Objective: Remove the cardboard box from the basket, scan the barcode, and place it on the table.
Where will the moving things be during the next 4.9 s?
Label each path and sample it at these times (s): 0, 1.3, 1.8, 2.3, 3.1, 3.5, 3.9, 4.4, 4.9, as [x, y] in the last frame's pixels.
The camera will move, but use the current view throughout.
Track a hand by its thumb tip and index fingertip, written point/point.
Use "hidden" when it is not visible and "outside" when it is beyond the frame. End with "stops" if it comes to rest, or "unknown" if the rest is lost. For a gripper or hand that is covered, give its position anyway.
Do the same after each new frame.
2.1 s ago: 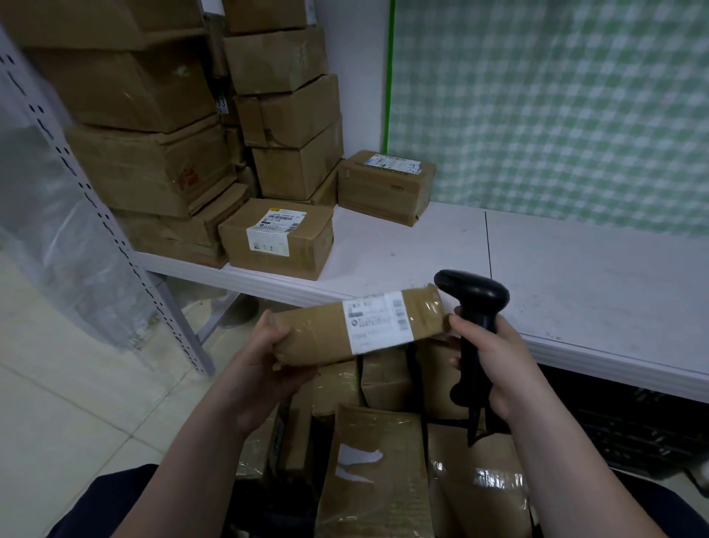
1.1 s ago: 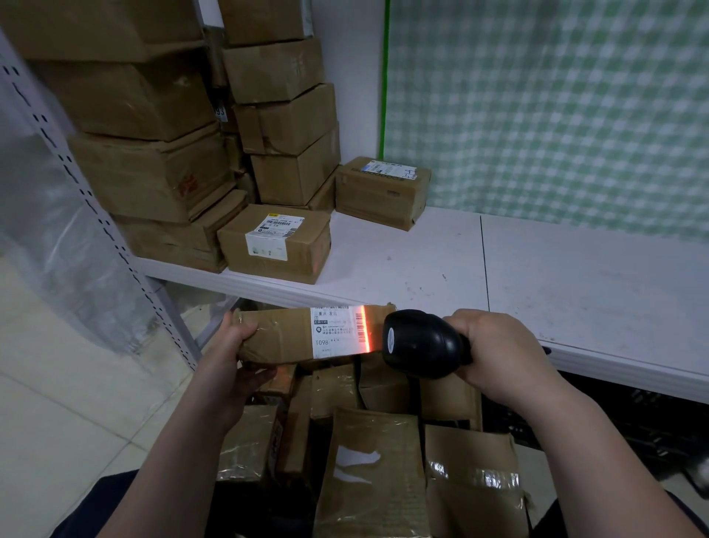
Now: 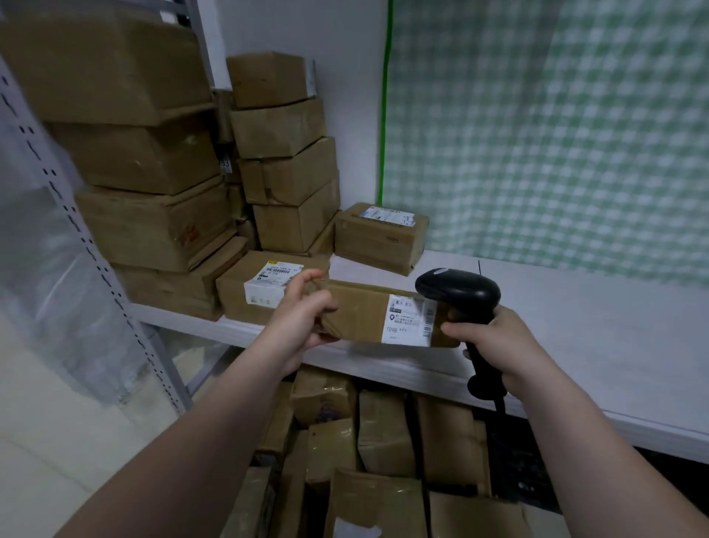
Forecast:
black handheld barcode scanner: [471, 314] [422, 267] [425, 321] [436, 458] [451, 471] [490, 380] [519, 343] [510, 366] [481, 372]
long narrow cardboard box: [382, 315] [368, 263] [371, 272] stops
taped cardboard box with 15H label: [377, 508] [377, 508] [377, 508] outside [364, 517] [352, 381] [396, 323] [402, 346] [393, 344]
left hand: [335, 301]/[328, 270] [337, 272]/[344, 259] [358, 339]/[363, 330] [361, 521]/[341, 512] [341, 493]/[344, 501] [344, 417]/[298, 332] [399, 395]/[373, 268] [366, 401]/[405, 321] [371, 363]/[335, 303]
right hand: [441, 328]/[449, 316] [400, 267]/[402, 265] [401, 329]/[403, 324] [414, 476]/[418, 463] [415, 475]/[416, 464] [456, 370]/[453, 364] [485, 324]/[480, 322] [480, 326]/[474, 341] [439, 369]/[451, 357]

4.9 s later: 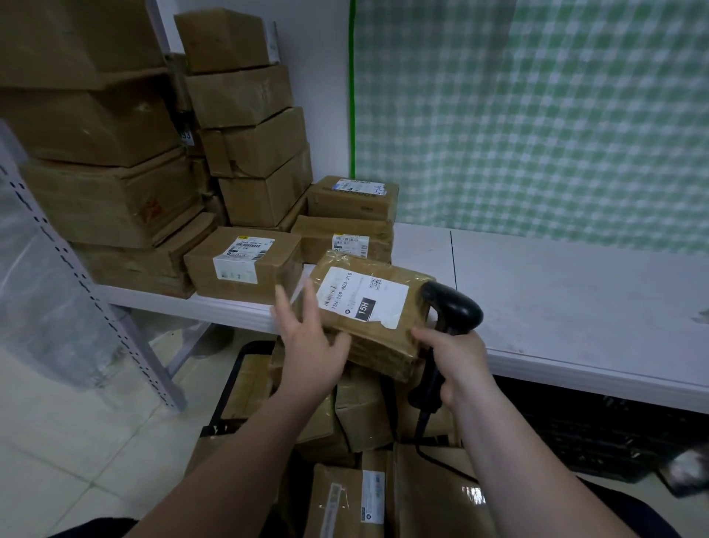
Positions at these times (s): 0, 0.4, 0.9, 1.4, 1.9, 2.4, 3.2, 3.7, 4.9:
black handheld barcode scanner: [445, 331] [445, 336] [463, 308] [446, 307] [438, 300] [440, 297] [423, 297] [405, 301] [484, 458]
taped cardboard box with 15H label: [363, 311] [359, 311] [362, 283] [354, 287] [347, 290] [348, 290] [230, 217] [228, 215] [232, 223]
left hand: [341, 329]/[304, 271] [368, 321]/[335, 329] [350, 296]/[309, 248] [342, 305]/[305, 257] [338, 306]/[298, 263] [336, 307]/[294, 264] [238, 211]/[231, 231] [249, 200]/[228, 229] [416, 454]/[418, 465]
right hand: [406, 330]/[418, 319] [414, 334]/[420, 325] [431, 302]/[433, 305] [411, 307]/[420, 314] [404, 308]/[413, 314] [407, 305]/[418, 311] [393, 303]/[399, 303] [376, 307]/[384, 308] [454, 455]/[458, 449]

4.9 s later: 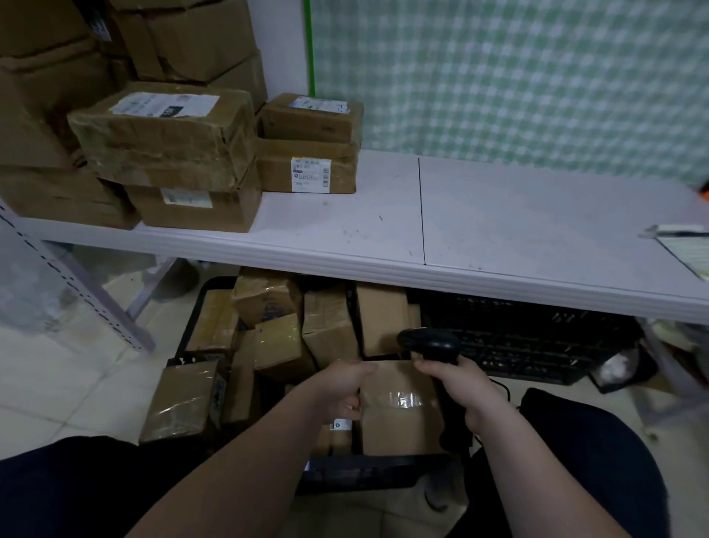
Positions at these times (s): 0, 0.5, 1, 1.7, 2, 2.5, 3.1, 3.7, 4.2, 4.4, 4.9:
black handheld barcode scanner: [440, 364] [432, 318] [428, 243] [412, 236] [404, 240] [423, 244] [440, 222] [440, 223] [437, 235] [435, 238] [430, 227]
cube cardboard box with 032 label: [401, 406] [353, 354] [326, 224] [306, 202] [295, 198] [308, 208] [335, 189] [341, 185] [344, 198] [344, 200] [336, 196]
left hand: [378, 366]/[380, 376] [323, 304]/[312, 322] [292, 223]/[294, 210] [349, 246]/[284, 195] [343, 232]/[257, 189] [251, 219]/[288, 231] [280, 244]/[296, 204] [304, 212]/[300, 209] [319, 239]/[307, 225] [305, 212]/[302, 226] [325, 234]/[338, 243]
right hand: [413, 363]/[417, 359] [403, 305]/[401, 306] [396, 229]/[392, 225] [386, 220]/[384, 212] [382, 225]/[376, 221] [401, 223]/[394, 227] [425, 191]/[413, 198] [399, 216]/[410, 214] [414, 211]/[404, 215] [414, 214]/[404, 220] [409, 209]/[402, 211]

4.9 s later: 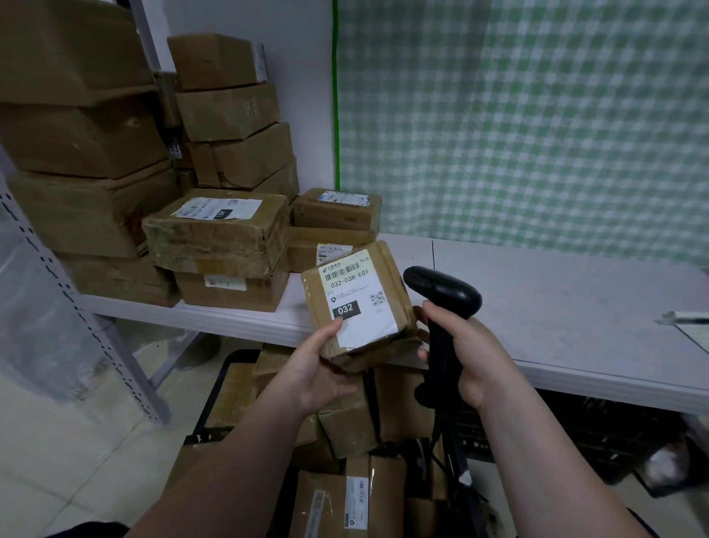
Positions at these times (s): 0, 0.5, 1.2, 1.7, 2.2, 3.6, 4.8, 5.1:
black handheld barcode scanner: [443, 319] [444, 320] [443, 303] [448, 292] [455, 278] [379, 212] [324, 415] [337, 398]
cube cardboard box with 032 label: [360, 305] [368, 299] [351, 280] [345, 278] [338, 271] [227, 169] stops
cardboard box with 070 label: [191, 463] [191, 463] [191, 463] [191, 463] [191, 463] [191, 463] [202, 469] [209, 406]
left hand: [346, 323]/[358, 327] [341, 315]/[342, 319] [330, 310]/[305, 294] [324, 304]/[301, 293] [317, 297]/[292, 286] [247, 192]/[238, 200] [230, 451]/[186, 421] [206, 378]/[173, 357]
right hand: [422, 304]/[417, 303] [420, 300]/[415, 299] [416, 286]/[413, 289] [416, 280]/[417, 281] [421, 262]/[421, 272] [349, 218]/[360, 217] [299, 423]/[308, 418] [308, 397]/[316, 394]

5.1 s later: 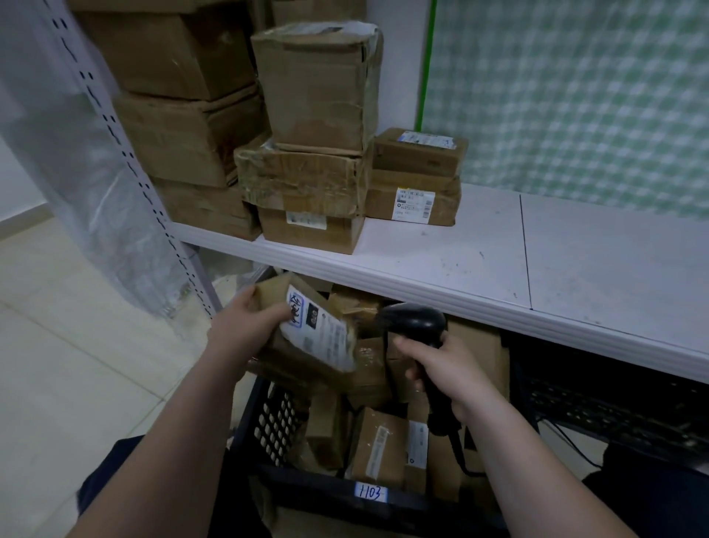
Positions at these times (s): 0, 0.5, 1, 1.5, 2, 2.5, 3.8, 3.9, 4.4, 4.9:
black handheld barcode scanner: [423, 344] [500, 309] [521, 289] [498, 306] [516, 300] [557, 269] [513, 170] [508, 175] [480, 190] [483, 190]
long narrow cardboard box: [412, 199] [412, 199] [412, 199] [412, 199] [412, 199] [412, 199] [412, 199] [412, 199] [439, 149] [417, 168]
cardboard box with 070 label: [305, 333] [391, 307] [399, 284] [379, 274] [410, 286] [474, 237] [422, 114] stops
left hand: [296, 308]/[261, 286] [346, 330]/[332, 294] [352, 320]/[340, 311] [361, 326]/[314, 293] [379, 321]/[372, 313] [442, 274]/[453, 278] [463, 95]/[438, 123] [460, 99]/[442, 125] [421, 204]/[427, 184] [420, 206]/[422, 180]
right hand: [394, 339]/[400, 337] [476, 287]/[470, 283] [499, 266]/[492, 268] [469, 284]/[458, 305] [489, 280]/[476, 291] [514, 248]/[518, 253] [493, 158]/[493, 164] [488, 163]/[488, 171] [461, 179]/[458, 188] [463, 181]/[461, 187]

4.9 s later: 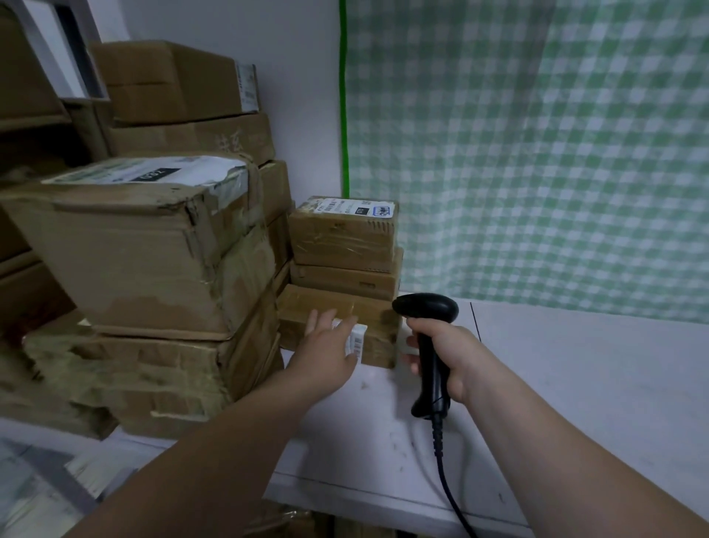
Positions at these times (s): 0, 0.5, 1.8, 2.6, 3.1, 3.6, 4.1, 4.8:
black handheld barcode scanner: [430, 336] [425, 492] outside outside outside outside outside outside
long narrow cardboard box: [338, 323] [339, 337] stops
left hand: [354, 348]/[354, 310] [327, 521]/[331, 524] outside/[257, 496] outside outside outside outside outside
right hand: [403, 325]/[402, 332] [388, 481]/[389, 479] outside outside outside outside outside outside

